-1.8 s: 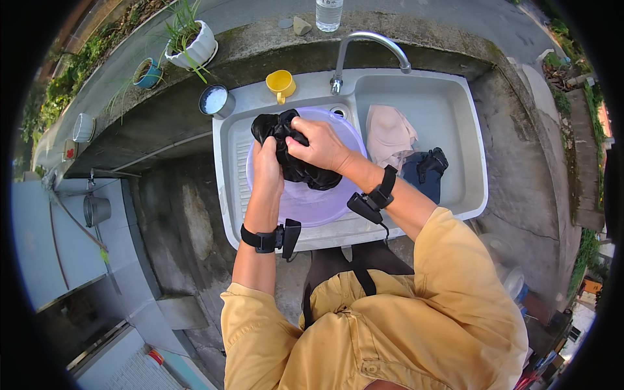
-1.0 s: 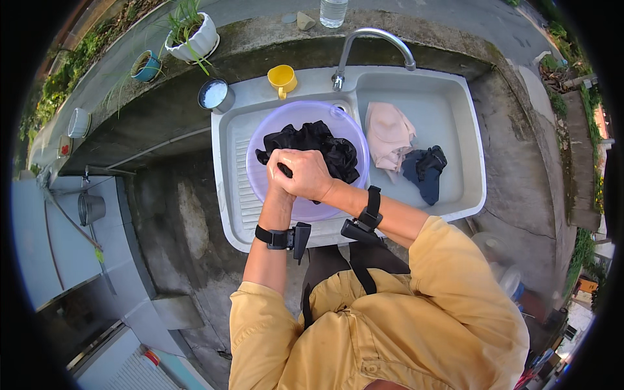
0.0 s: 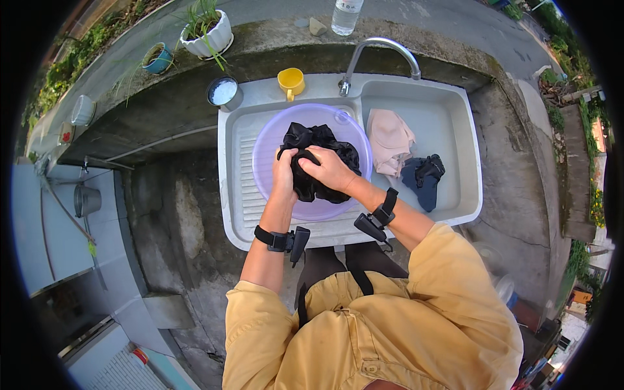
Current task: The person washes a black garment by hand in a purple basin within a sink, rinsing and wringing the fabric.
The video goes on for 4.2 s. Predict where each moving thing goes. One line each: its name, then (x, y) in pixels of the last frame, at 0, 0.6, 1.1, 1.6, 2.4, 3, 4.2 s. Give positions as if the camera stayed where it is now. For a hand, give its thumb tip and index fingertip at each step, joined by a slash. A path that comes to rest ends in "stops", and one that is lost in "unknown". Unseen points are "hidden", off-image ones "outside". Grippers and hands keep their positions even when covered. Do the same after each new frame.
black garment: (317, 156) (331, 162) (319, 162) (318, 162) (330, 162) (336, 169) (333, 153)
left hand: (293, 150)/(296, 148) (254, 143)/(259, 138) (286, 144)/(292, 125) (277, 148)/(292, 144) (309, 148)/(310, 133) (294, 144)/(302, 144) (300, 121)/(284, 112)
right hand: (304, 162)/(305, 159) (415, 54)/(404, 43) (324, 96)/(310, 84) (325, 149)/(314, 134) (332, 145)/(322, 139) (302, 150)/(311, 150) (374, 141)/(368, 145)

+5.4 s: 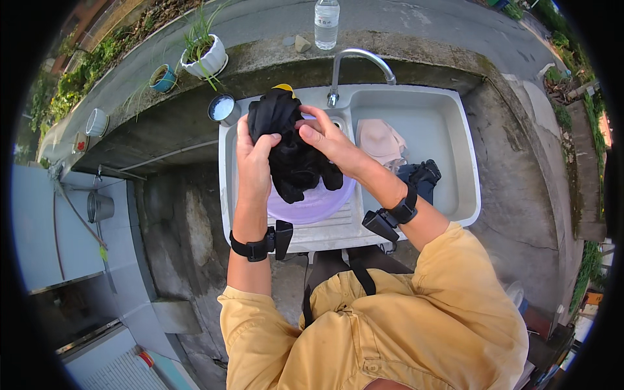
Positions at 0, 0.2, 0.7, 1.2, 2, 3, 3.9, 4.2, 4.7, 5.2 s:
black garment: (291, 148) (312, 154) (300, 156) (305, 160) (292, 161) (296, 157) (302, 169) (309, 172) (298, 172) (299, 167)
left hand: (280, 137)/(273, 113) (308, 164)/(301, 154) (269, 151)/(276, 149) (293, 161)/(296, 166) (310, 170)/(309, 153) (272, 160)/(277, 142) (273, 148)/(283, 149) (289, 155)/(302, 156) (250, 155)/(253, 154) (278, 157)/(287, 155)
right hand: (299, 130)/(298, 113) (314, 143)/(314, 122) (273, 166)/(283, 163) (311, 153)/(308, 138) (317, 141)/(315, 130) (303, 126)/(304, 108) (299, 150)/(297, 133) (307, 132)/(303, 136) (335, 142)/(337, 132) (309, 146)/(325, 133)

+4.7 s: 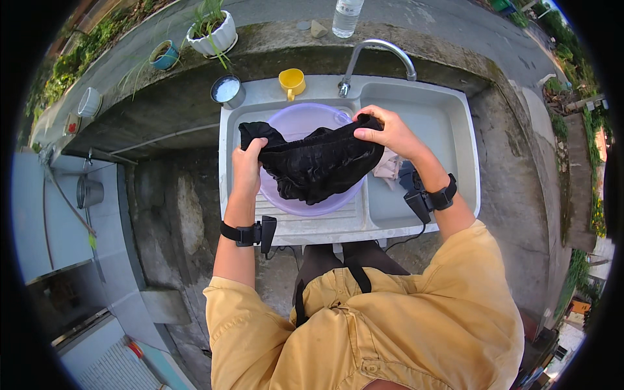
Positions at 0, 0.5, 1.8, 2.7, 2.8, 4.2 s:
left hand: (262, 139)/(265, 138) (293, 143)/(301, 141) (284, 128)/(301, 126) (312, 157)/(329, 152) (313, 157)/(329, 151) (300, 151)/(309, 153)
right hand: (357, 133)/(358, 122) (328, 134)/(344, 122) (314, 133)/(322, 124) (326, 149)/(334, 149) (328, 145)/(335, 146) (313, 148)/(317, 150)

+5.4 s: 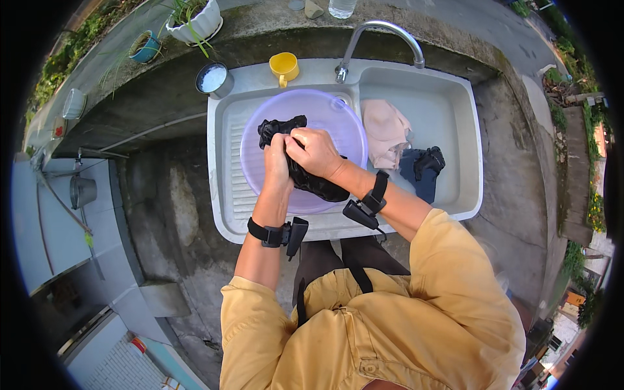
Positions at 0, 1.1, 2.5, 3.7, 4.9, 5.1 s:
black garment: (302, 166) (303, 153) (302, 148) (314, 141) (308, 136) (304, 156)
left hand: (277, 140)/(284, 139) (290, 158)/(271, 138) (286, 144)/(266, 117) (288, 131)/(297, 126) (295, 162)/(298, 144) (279, 164)/(285, 154)
right hand: (282, 143)/(291, 144) (313, 155)/(311, 111) (330, 178)/(311, 163) (331, 109)/(323, 104) (322, 127)/(311, 128) (335, 135)/(329, 136)

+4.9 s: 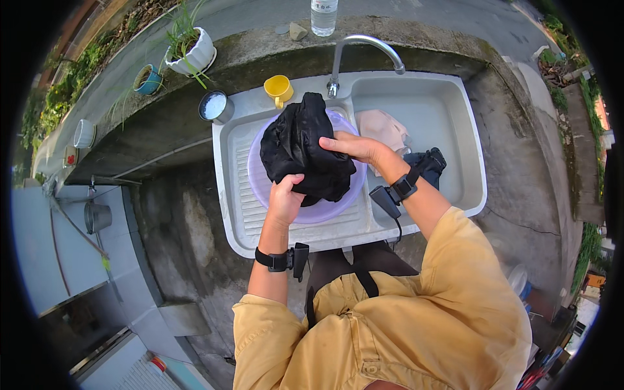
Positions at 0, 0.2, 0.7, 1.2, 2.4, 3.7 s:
black garment: (307, 151) (306, 170) (297, 171) (285, 161) (290, 172) (291, 156)
left hand: (297, 176)/(300, 159) (284, 179)/(289, 170) (281, 178)/(294, 174) (275, 151)/(282, 145) (293, 170)/(302, 170) (284, 156)/(293, 156)
right hand: (317, 141)/(310, 143) (333, 148)/(329, 149) (284, 181)/(295, 186) (300, 177)/(301, 144) (297, 178)/(305, 177) (290, 157)/(298, 161)

